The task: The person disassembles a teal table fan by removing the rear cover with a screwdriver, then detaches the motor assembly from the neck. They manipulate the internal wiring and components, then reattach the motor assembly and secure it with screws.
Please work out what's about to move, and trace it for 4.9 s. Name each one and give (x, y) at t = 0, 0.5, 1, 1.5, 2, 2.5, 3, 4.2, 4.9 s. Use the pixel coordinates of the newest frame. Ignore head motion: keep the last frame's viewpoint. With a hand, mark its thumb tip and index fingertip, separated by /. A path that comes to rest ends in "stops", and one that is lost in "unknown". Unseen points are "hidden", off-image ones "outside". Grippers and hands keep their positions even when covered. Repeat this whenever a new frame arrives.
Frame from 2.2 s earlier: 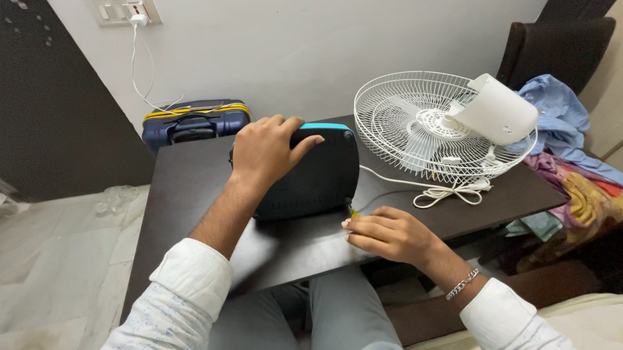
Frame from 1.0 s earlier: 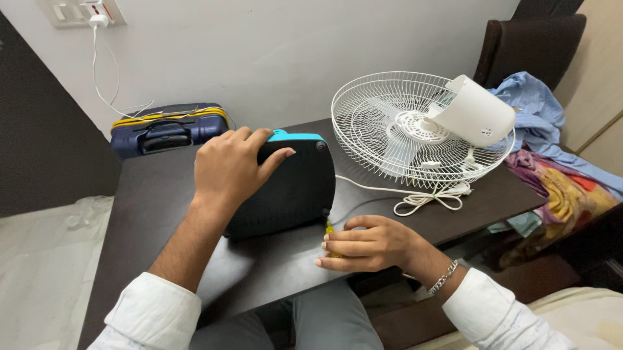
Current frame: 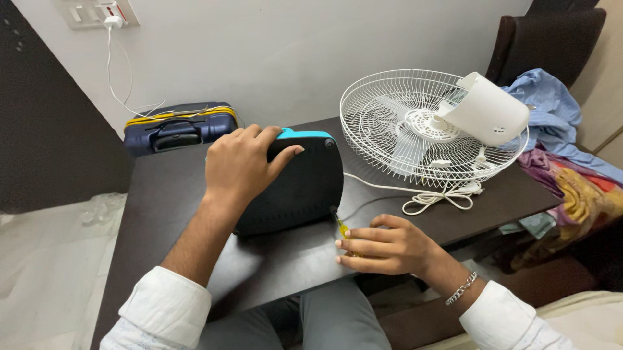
right hand: (350, 254)/(342, 258) (356, 244)/(344, 243) (357, 256)/(340, 257) (351, 244)/(341, 245) (353, 252)/(338, 251) (344, 250)/(333, 255) (350, 248)/(335, 249) (339, 252)/(326, 254) (341, 243)/(338, 242)

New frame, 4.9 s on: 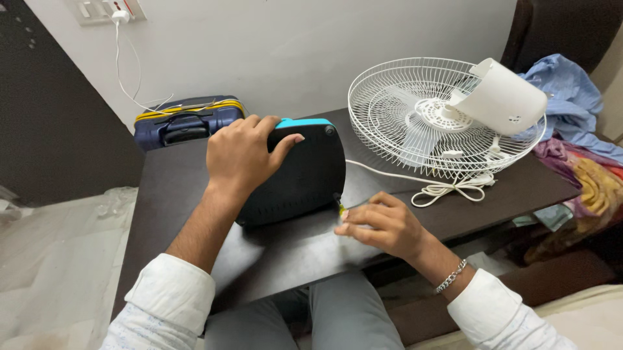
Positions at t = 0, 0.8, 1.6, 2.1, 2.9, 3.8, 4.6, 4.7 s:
teal fan base with neck: (291, 173) (292, 174) (291, 175) (292, 175) (288, 187) (282, 187) stops
yellow-handled screwdriver: (343, 211) (346, 220) (345, 210) (348, 216) (362, 216) (358, 204) stops
left hand: (301, 138)/(275, 123) (300, 138)/(274, 123) (300, 138)/(275, 126) (300, 138)/(274, 126) (297, 168)/(290, 131) (287, 170)/(277, 130) stops
right hand: (346, 231)/(343, 230) (356, 245)/(348, 249) (358, 233)/(350, 230) (359, 237)/(352, 235) (362, 223)/(377, 231) (357, 209)/(371, 213) (362, 200)/(357, 211) (361, 200)/(358, 210)

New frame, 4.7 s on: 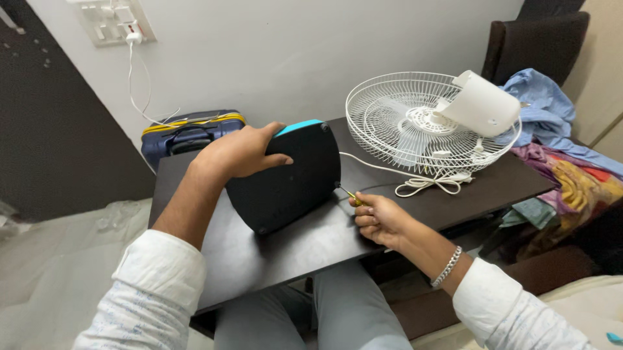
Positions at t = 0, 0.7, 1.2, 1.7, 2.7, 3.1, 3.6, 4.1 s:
teal fan base with neck: (284, 180) (269, 186) (260, 182) (243, 180) (199, 177) (189, 181) (189, 181) (195, 178)
yellow-handled screwdriver: (355, 200) (423, 192) (369, 224) (301, 233) (295, 171) (286, 172) (289, 169) (292, 165)
fan motor assembly with white bracket: hidden (276, 150) (276, 150) (276, 150) (268, 160) (268, 162) (281, 157) (326, 160)
bundled white power cord with plug: (430, 183) (405, 207) (343, 233) (277, 243) (268, 252) (276, 257) (169, 300) (167, 302)
left hand: (289, 164)/(281, 128) (248, 181)/(268, 141) (223, 161)/(253, 146) (212, 150)/(235, 147) (181, 201)/(184, 166) (255, 267)/(278, 247) (164, 255)/(166, 244) (177, 194)/(146, 162)
right hand: (358, 193)/(356, 203) (414, 226)/(418, 193) (360, 236)/(363, 227) (298, 242)/(300, 227) (300, 191)/(287, 170) (287, 185)/(292, 172) (293, 178)/(301, 171) (301, 175)/(310, 169)

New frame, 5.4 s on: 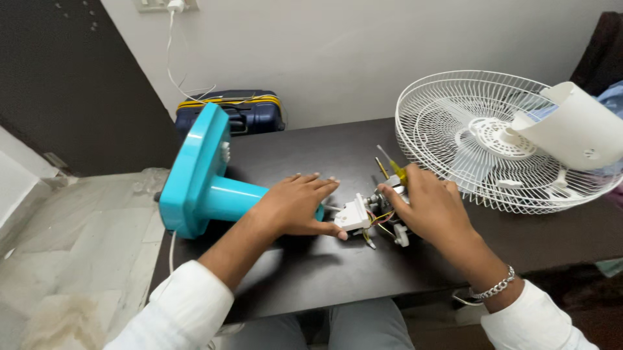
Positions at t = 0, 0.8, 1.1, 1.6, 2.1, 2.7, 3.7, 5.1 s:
yellow-handled screwdriver: (398, 170) (391, 173) (398, 171) (425, 186) (411, 169) (420, 181) (465, 199) (439, 202)
fan motor assembly with white bracket: (384, 204) (381, 207) (381, 207) (396, 200) (384, 187) (391, 195) (387, 183) (393, 194)
left hand: (341, 240)/(335, 180) (322, 244)/(317, 178) (323, 239)/(335, 178) (308, 246)/(329, 184) (301, 240)/(321, 189) (335, 235)/(334, 165) (401, 201)/(386, 145) (372, 189)/(373, 151)
right hand: (383, 187)/(409, 187) (376, 194)/(403, 192) (388, 180)/(403, 180) (389, 224)/(425, 195) (378, 203)/(405, 179) (386, 214)/(413, 178) (434, 208)/(441, 200) (442, 219)/(432, 202)

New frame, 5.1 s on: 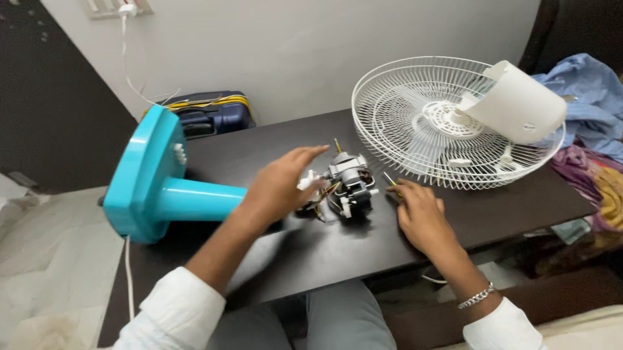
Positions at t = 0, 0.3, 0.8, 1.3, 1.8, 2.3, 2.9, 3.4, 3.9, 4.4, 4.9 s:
teal fan base with neck: (163, 191) (160, 188) (165, 198) (167, 197) (160, 201) (151, 206) (149, 204) (139, 207) stops
yellow-handled screwdriver: (397, 190) (404, 205) hidden hidden hidden (382, 200) stops
fan motor assembly with white bracket: (346, 185) (346, 185) (333, 196) (334, 192) (329, 197) (318, 197) (312, 201) (301, 199) stops
left hand: (327, 182)/(325, 146) (255, 203)/(243, 188) (261, 233)/(263, 192) (265, 221)/(266, 185) (270, 224)/(276, 181) (259, 222)/(272, 184) (257, 218)/(269, 180) (260, 209)/(265, 168) stops
right hand: (401, 206)/(392, 190) (389, 193)/(403, 177) (319, 213)/(318, 169) (320, 210)/(322, 169) (314, 215)/(320, 170) (312, 216)/(318, 170) (304, 212)/(302, 178) (281, 202)/(288, 194) stops

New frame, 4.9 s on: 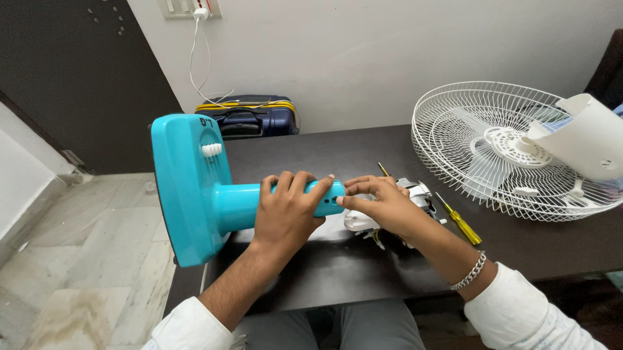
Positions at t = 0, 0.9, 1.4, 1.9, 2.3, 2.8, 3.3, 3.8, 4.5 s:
left hand: (319, 215)/(331, 178) (321, 212)/(330, 176) (323, 212)/(333, 175) (323, 213)/(331, 177) (319, 212)/(331, 177) (311, 228)/(330, 190) (319, 221)/(337, 189) (322, 222)/(337, 190) (324, 220)/(339, 189)
right hand: (341, 205)/(343, 201) (347, 199)/(339, 196) (347, 200)/(341, 196) (349, 200)/(344, 201) (349, 199)/(340, 203) (355, 197)/(359, 194) (360, 204)/(355, 207) (350, 212)/(350, 208) (349, 211)/(350, 211)

